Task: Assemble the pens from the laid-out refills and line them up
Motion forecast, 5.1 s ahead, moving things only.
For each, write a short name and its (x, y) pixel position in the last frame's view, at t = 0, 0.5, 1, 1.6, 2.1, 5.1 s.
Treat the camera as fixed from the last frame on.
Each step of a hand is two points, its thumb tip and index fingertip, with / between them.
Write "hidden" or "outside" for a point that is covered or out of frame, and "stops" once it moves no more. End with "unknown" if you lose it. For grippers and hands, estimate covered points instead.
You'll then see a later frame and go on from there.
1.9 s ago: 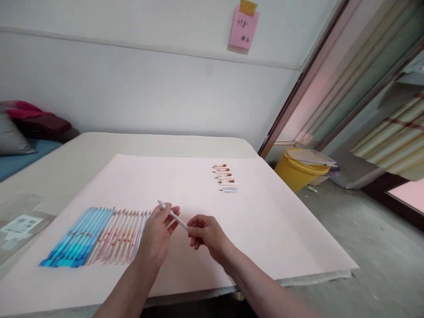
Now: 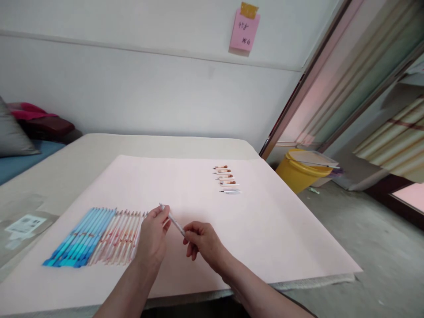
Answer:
pale grey pen: (174, 222) (175, 222) (175, 221) (175, 223) (176, 225) (151, 236)
left hand: (168, 206)/(167, 207) (170, 210)/(167, 207) (170, 209)/(167, 207) (170, 210)/(164, 207) (170, 209)/(164, 205) (202, 245)/(211, 246)

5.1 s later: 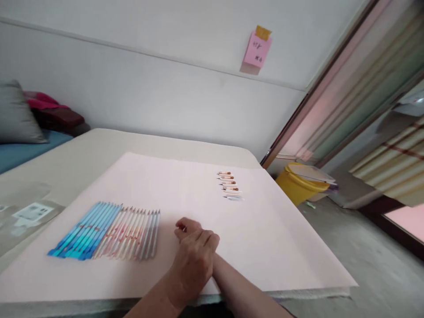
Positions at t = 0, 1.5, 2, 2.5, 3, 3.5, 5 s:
pale grey pen barrel: (233, 196) (210, 212) (210, 211) (211, 212) (211, 212) (210, 211) (200, 220)
pale grey pen grip section: (233, 200) (209, 221) (197, 227) (175, 213) (189, 216) (189, 217) (178, 213)
thin white pen refill: (233, 198) (208, 218) (195, 219) (199, 220) (201, 223) (200, 225) hidden
left hand: (212, 246)/(219, 248) (198, 232)/(194, 227) (195, 223)/(193, 221) (172, 212)/(174, 211) (189, 212)/(188, 215) (191, 215)/(188, 217) (179, 212)/(177, 212)

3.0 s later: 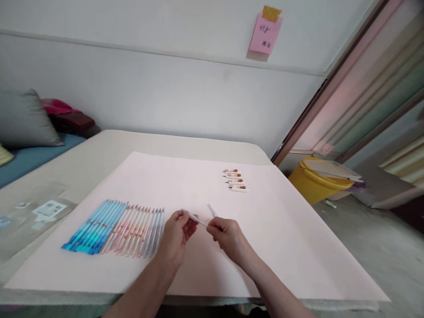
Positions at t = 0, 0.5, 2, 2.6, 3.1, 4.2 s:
pale grey pen barrel: (213, 211) (211, 211) (201, 219) (199, 220) (202, 219) (195, 221)
pale grey pen grip section: (189, 216) (189, 217) (179, 212) (179, 209) stops
left hand: (190, 212)/(189, 214) (192, 215)/(190, 217) (181, 211)/(179, 211) (183, 208)/(181, 209) (184, 207)/(182, 208) (178, 203)/(175, 199)
right hand: (210, 228)/(210, 237) (205, 227)/(206, 233) (213, 225)/(207, 223) (209, 222)/(204, 221) (207, 221)/(204, 229) (200, 225)/(200, 231)

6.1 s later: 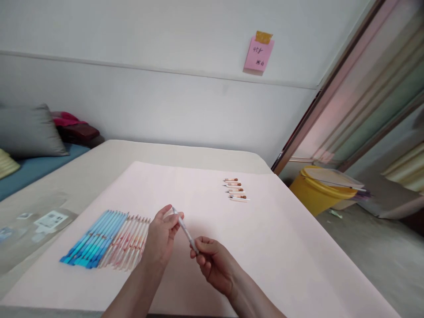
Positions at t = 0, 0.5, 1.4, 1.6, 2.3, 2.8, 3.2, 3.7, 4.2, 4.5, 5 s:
pale grey pen barrel: (190, 238) (192, 242) (161, 251) stops
pale grey pen grip section: (178, 216) (183, 221) (166, 229) stops
peach pen barrel with brown cap: (238, 196) (238, 196) (238, 196) (238, 196) (238, 196) (238, 196) (238, 196) (238, 196) (233, 199) (220, 219) (209, 242)
left hand: (178, 215)/(172, 206) (177, 215)/(166, 205) (226, 278)/(227, 279) (226, 277)/(226, 280) (222, 278)/(227, 283) (214, 261)/(226, 249) (208, 263)/(222, 259) (206, 259)/(219, 256) (206, 257)/(215, 257) (200, 262)/(207, 260) (198, 267)/(209, 259)
right hand: (197, 239)/(197, 245) (194, 245)/(193, 245) (163, 261)/(164, 257) (164, 259)/(164, 255) (164, 261)/(161, 258) (192, 233)/(192, 235) (239, 214)/(241, 204) (242, 209)/(243, 198) (236, 203)/(233, 201) (223, 224)/(219, 219) (216, 249)/(211, 238)

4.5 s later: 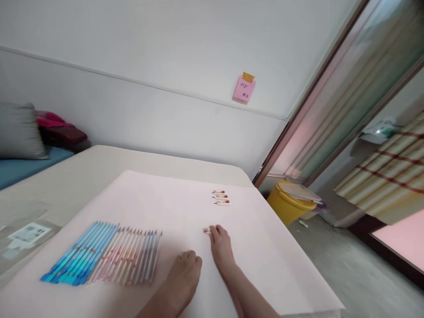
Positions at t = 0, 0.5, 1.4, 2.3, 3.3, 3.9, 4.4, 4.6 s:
peach pen barrel with brown cap: (209, 230) (200, 252) (201, 254) (202, 248) stops
thin white pen refill: hidden hidden (198, 259) (199, 256) (200, 251) (187, 247) (204, 243) (201, 257)
peach pen grip section: hidden hidden (192, 254) (192, 253) (189, 254) (177, 246) stops
left hand: (193, 270)/(198, 268) (190, 276)/(200, 268) (189, 278)/(193, 263) (190, 280)/(192, 262) (195, 255)/(193, 249) (180, 242)/(179, 245) (179, 242)/(176, 242) (177, 242)/(175, 243)
right hand: (213, 234)/(209, 229) (206, 257)/(202, 247) (206, 261)/(202, 258) (208, 261)/(202, 256) (201, 255)/(200, 258) (198, 256)/(196, 257) (216, 248)/(213, 248) (215, 256)/(208, 257)

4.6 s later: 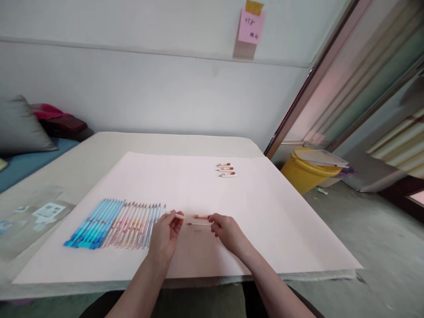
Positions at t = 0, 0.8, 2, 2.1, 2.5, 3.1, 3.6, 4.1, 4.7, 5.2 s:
thin white pen refill: (200, 224) (214, 224) (204, 227) (202, 227) (197, 224) (200, 216) (199, 218) (199, 217) (197, 219) (194, 223)
peach pen grip section: (178, 216) (190, 231) (189, 229) (188, 227) (170, 217) (173, 218) (176, 217) (176, 217) (177, 218) (180, 219)
left hand: (177, 212)/(174, 213) (191, 225)/(188, 227) (190, 224)/(188, 227) (189, 222)/(186, 224) (169, 212)/(167, 215) (171, 215)/(169, 215) (173, 215)/(171, 215) (173, 215)/(172, 216) (176, 216)/(175, 217) (180, 215)/(178, 218)
right hand: (215, 223)/(208, 224) (228, 216)/(224, 218) (211, 226)/(211, 224) (210, 226)/(210, 224) (210, 223)/(211, 222) (213, 217)/(214, 216) (213, 217)/(214, 217) (213, 217)/(214, 217) (210, 219)/(211, 218) (202, 227)/(202, 225)

